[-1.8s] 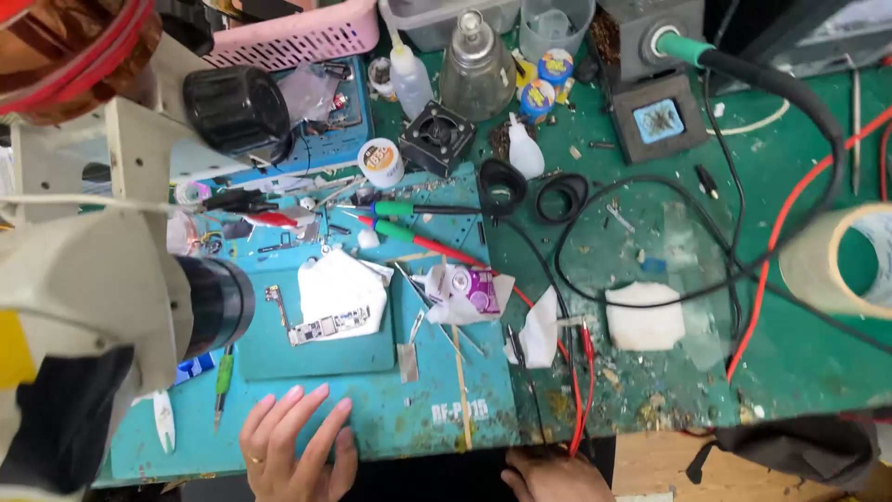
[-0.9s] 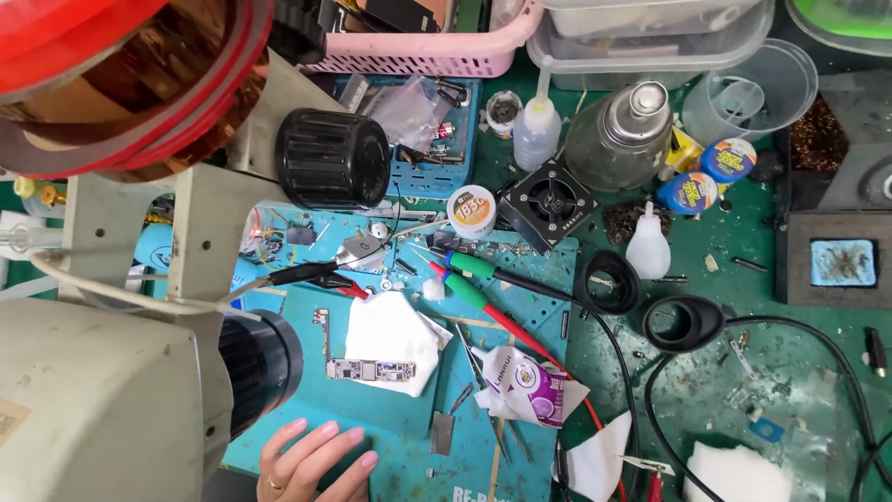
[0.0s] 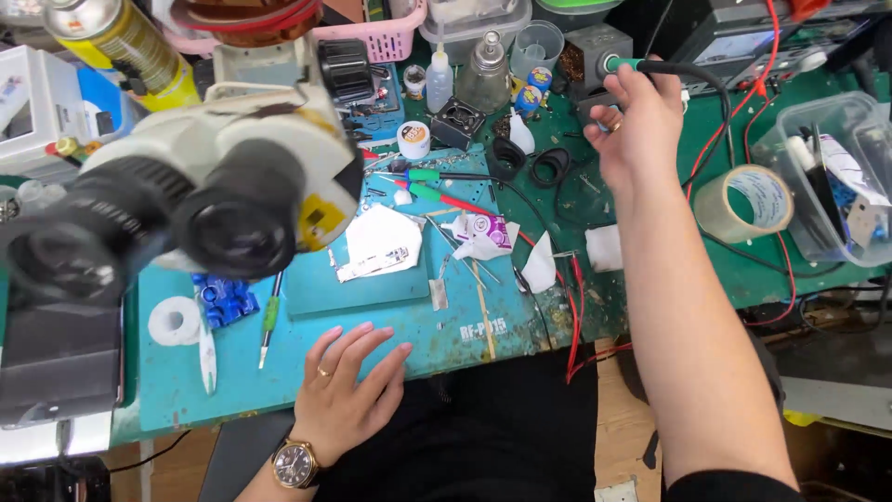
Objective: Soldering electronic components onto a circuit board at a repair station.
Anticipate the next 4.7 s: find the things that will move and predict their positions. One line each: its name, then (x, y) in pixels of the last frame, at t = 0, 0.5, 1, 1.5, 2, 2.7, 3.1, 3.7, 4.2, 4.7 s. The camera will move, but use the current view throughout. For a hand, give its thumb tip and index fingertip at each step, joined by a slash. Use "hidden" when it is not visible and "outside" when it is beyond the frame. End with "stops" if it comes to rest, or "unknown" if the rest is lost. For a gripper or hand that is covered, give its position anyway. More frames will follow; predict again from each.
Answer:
green-handled soldering iron: (627, 66) (677, 96) (663, 169) (724, 174) (744, 177) (713, 178) (728, 189) (699, 190) (691, 198) (723, 193)
small white squeeze bottle: (521, 134) (521, 134) (521, 134) (510, 120) (497, 108) (490, 120) (521, 77) hidden hidden hidden
black rubber eyecup: (506, 158) (506, 158) (506, 158) (506, 158) (506, 158) (506, 158) (506, 158) (502, 159) (605, 176) (605, 176)
dark metal wool tip cleaner: (503, 128) (503, 128) (503, 128) (503, 128) (503, 128) (503, 128) (503, 128) (503, 128) (514, 136) (529, 145)
left hand: (402, 367)/(408, 347) (395, 384)/(406, 365) (536, 171)/(520, 164) (519, 125)/(485, 110) (493, 102)/(485, 104) (492, 134)/(490, 135) (506, 90)/(501, 94) (538, 173)/(510, 130) (503, 128)/(508, 114) (514, 159)/(495, 153)
right hand: (623, 68)/(632, 72) (718, 84)/(707, 99) (699, 162)/(684, 174) (778, 166)/(755, 179) (804, 175)/(784, 184) (762, 174)/(750, 186) (778, 183)/(763, 196) (754, 186)/(732, 195) (724, 204)/(708, 206) (760, 218)/(720, 224)

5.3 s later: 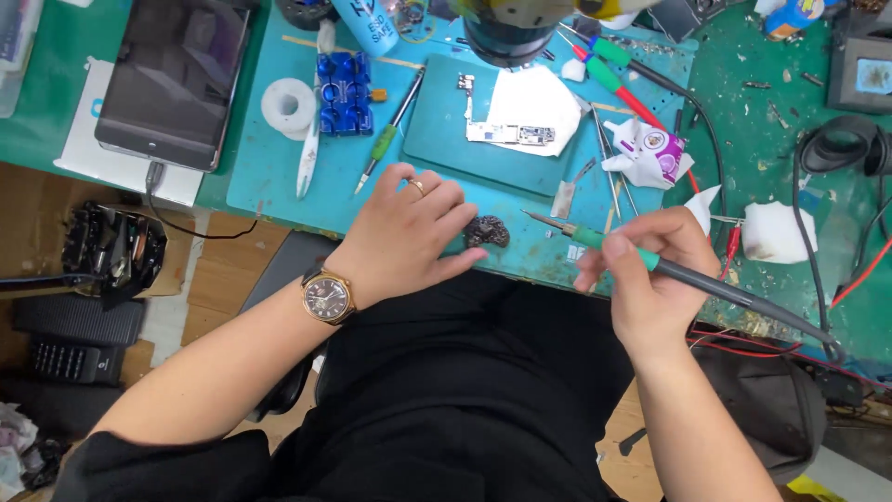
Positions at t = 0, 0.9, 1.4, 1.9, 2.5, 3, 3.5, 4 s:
green-handled soldering iron: (624, 251) (511, 202) (499, 204) (506, 180) (496, 205) (492, 204) (504, 180) (506, 179)
dark metal wool tip cleaner: (486, 231) (424, 156) stops
left hand: (477, 250)/(460, 219) (432, 179)/(419, 139) (437, 186)/(415, 149) (436, 183)/(416, 142) (437, 183)/(418, 144) (439, 184)/(418, 145) (439, 180)/(412, 144) (439, 179)/(410, 144)
right hand: (615, 233)/(621, 235) (496, 196)/(515, 192) (492, 201)/(507, 198) (496, 174)/(515, 174) (487, 205)/(507, 200) (485, 203)/(502, 198) (495, 175)/(514, 173) (498, 174)/(518, 173)

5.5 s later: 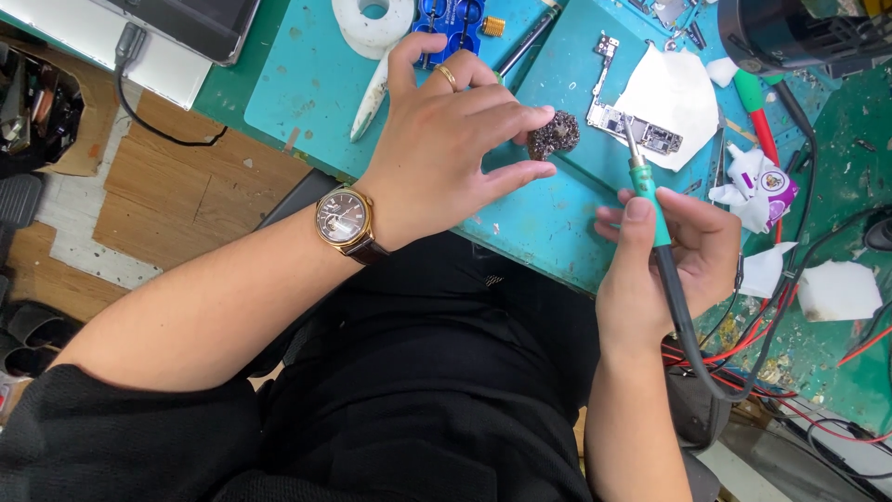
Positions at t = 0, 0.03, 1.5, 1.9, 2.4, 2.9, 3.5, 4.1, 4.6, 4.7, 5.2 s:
green-handled soldering iron: (649, 202) (648, 199) (615, 221) (650, 200) (649, 197) (648, 196) (625, 225) (649, 219) (648, 197) stops
right hand: (647, 200)/(663, 200) (645, 196)/(662, 196) (605, 218)/(627, 215) (649, 196)/(666, 198) (648, 190)/(665, 194) (646, 190)/(664, 194) (621, 227)/(640, 220) (647, 217)/(664, 213) (645, 190)/(664, 194) stops

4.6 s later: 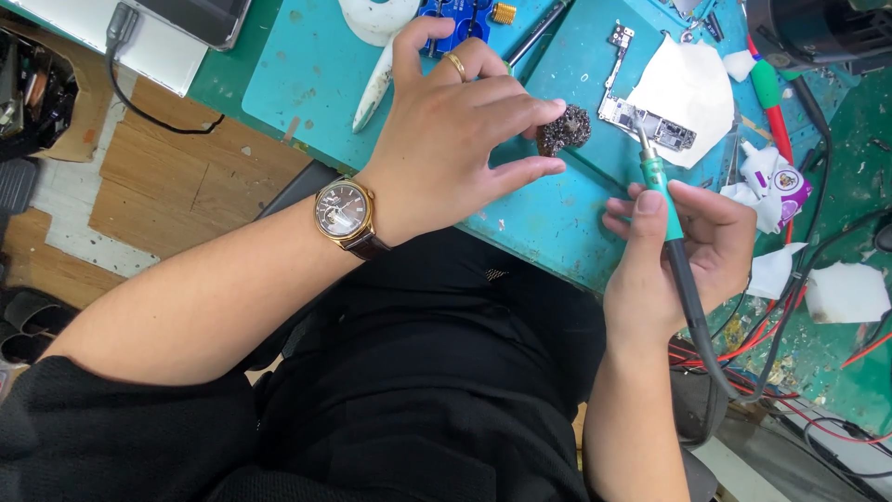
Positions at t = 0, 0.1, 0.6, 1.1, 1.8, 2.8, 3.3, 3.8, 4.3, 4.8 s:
green-handled soldering iron: (661, 197) (661, 197) (660, 196) (624, 225) (664, 199) (661, 197) (661, 197) (659, 197) (634, 225) (636, 224)
right hand: (658, 189)/(677, 193) (659, 189)/(678, 192) (662, 189)/(680, 193) (617, 223)/(639, 216) (665, 195)/(681, 199) (660, 193)/(677, 195) (659, 192)/(676, 194) (658, 191)/(676, 194) (631, 224)/(652, 216) (634, 222)/(653, 216)

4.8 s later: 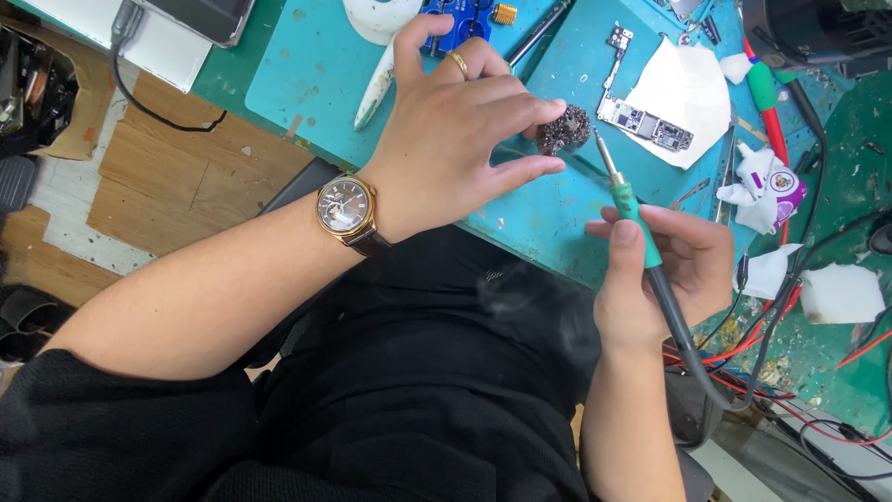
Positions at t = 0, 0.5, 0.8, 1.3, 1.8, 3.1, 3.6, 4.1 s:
green-handled soldering iron: (634, 223) (658, 197) stops
right hand: (633, 221)/(651, 216) (657, 192)/(674, 195) stops

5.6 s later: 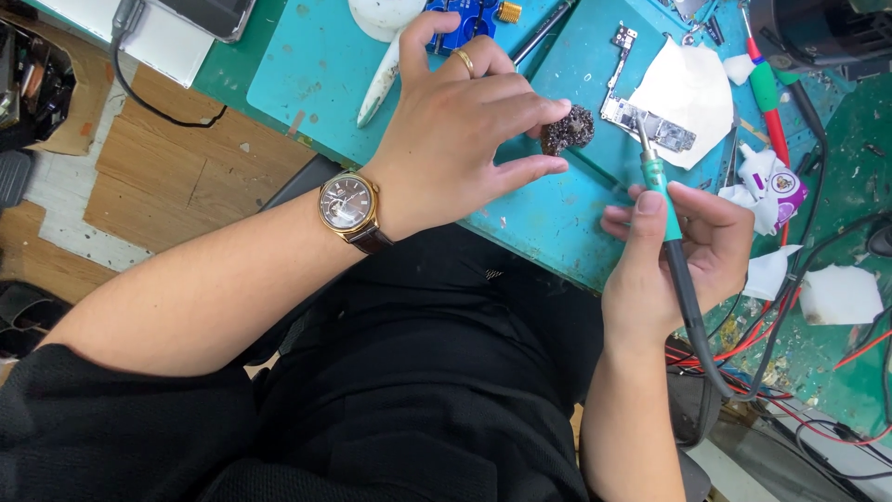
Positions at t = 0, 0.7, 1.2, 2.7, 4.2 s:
green-handled soldering iron: (661, 197) (660, 197) (661, 197) (636, 222) (661, 198)
right hand: (659, 193)/(676, 194) (659, 191)/(677, 192) (661, 191)/(677, 193) (632, 219)/(651, 215) (658, 190)/(676, 192)

